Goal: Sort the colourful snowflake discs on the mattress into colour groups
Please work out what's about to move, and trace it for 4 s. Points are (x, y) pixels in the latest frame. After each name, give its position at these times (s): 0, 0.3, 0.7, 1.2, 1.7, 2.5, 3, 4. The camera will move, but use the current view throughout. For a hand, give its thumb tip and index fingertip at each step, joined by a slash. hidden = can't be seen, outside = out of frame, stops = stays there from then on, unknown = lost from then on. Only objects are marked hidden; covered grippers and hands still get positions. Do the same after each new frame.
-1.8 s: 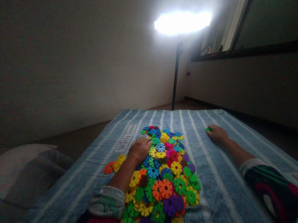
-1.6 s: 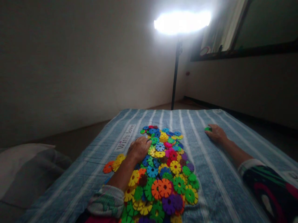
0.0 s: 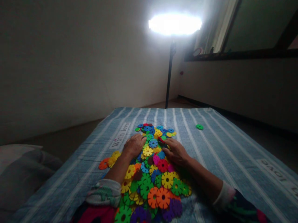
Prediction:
right hand: (163, 149)/(160, 144) (164, 149)/(161, 149) (168, 146)/(164, 144) (171, 143)/(166, 142) (165, 137)/(162, 136) (172, 137)/(169, 136) (166, 137)/(164, 138) (165, 140)/(163, 142)

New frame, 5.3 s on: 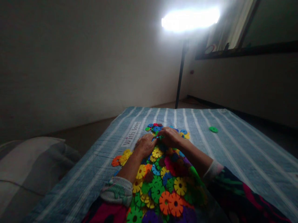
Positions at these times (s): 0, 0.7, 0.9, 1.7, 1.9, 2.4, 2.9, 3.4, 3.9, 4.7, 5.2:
green snowflake disc: (158, 137) (201, 130) (214, 129) stops
right hand: (163, 138)/(158, 138) (203, 128)/(202, 128) (217, 129)/(216, 128) (216, 130)/(217, 128) (210, 132)/(216, 126) (212, 131)/(216, 126) (190, 140)/(188, 136) (173, 158)/(172, 155) (171, 151)/(168, 148) (172, 147)/(167, 140) (166, 150)/(162, 146)

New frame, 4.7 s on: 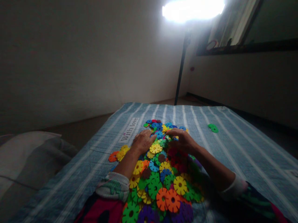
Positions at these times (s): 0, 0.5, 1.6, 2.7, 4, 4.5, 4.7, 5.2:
green snowflake disc: (162, 143) (164, 143) (213, 126) (214, 128) stops
small yellow snowflake disc: (156, 148) (156, 148) (156, 148) (156, 148) (155, 150) (156, 151) (155, 151) (162, 143)
right hand: (170, 144)/(165, 137) (164, 147)/(160, 143) (211, 129)/(213, 123) (173, 142)/(171, 140) (157, 155)/(152, 152) (159, 156)/(159, 154) (159, 156)/(158, 152) (162, 148)/(160, 144)

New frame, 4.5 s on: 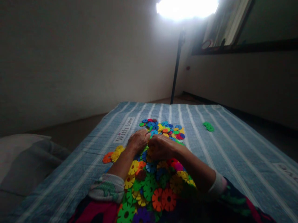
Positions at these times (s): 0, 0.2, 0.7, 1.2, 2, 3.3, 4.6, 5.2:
small yellow snowflake disc: (151, 151) (151, 151) (157, 143) (183, 126) (185, 130) (191, 122) stops
right hand: (155, 156)/(155, 153) (154, 155)/(153, 152) (158, 148)/(155, 143) (182, 129)/(182, 127) (187, 133)/(186, 131) (197, 113)/(195, 110) (175, 135)/(176, 135) (174, 134)/(176, 138)

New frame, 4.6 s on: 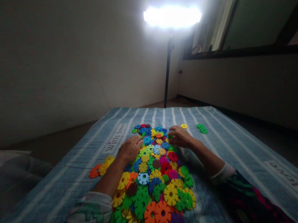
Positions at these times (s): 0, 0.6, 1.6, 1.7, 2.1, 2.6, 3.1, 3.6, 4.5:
small purple snowflake disc: hidden hidden hidden hidden (183, 163) (188, 165) (191, 168) stops
right hand: (169, 141)/(170, 140) (169, 139)/(170, 143) (187, 161)/(187, 166) (187, 164)/(187, 169) (187, 171)/(181, 167) (187, 177)/(184, 169) (196, 179)/(193, 173) (192, 186)/(194, 181) (202, 183)/(195, 177)

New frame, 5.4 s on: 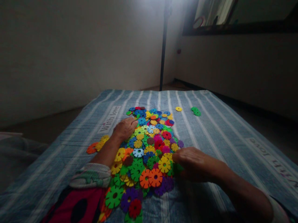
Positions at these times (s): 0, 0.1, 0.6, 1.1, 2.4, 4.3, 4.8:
green snowflake disc: (178, 167) (178, 167) (182, 165) (192, 146) (190, 146) (186, 108) (188, 108)
right hand: (183, 171)/(180, 169) (183, 171)/(178, 169) (186, 167)/(183, 165) (196, 151)/(192, 147) (194, 150)/(189, 149) (189, 111)/(185, 109) unknown

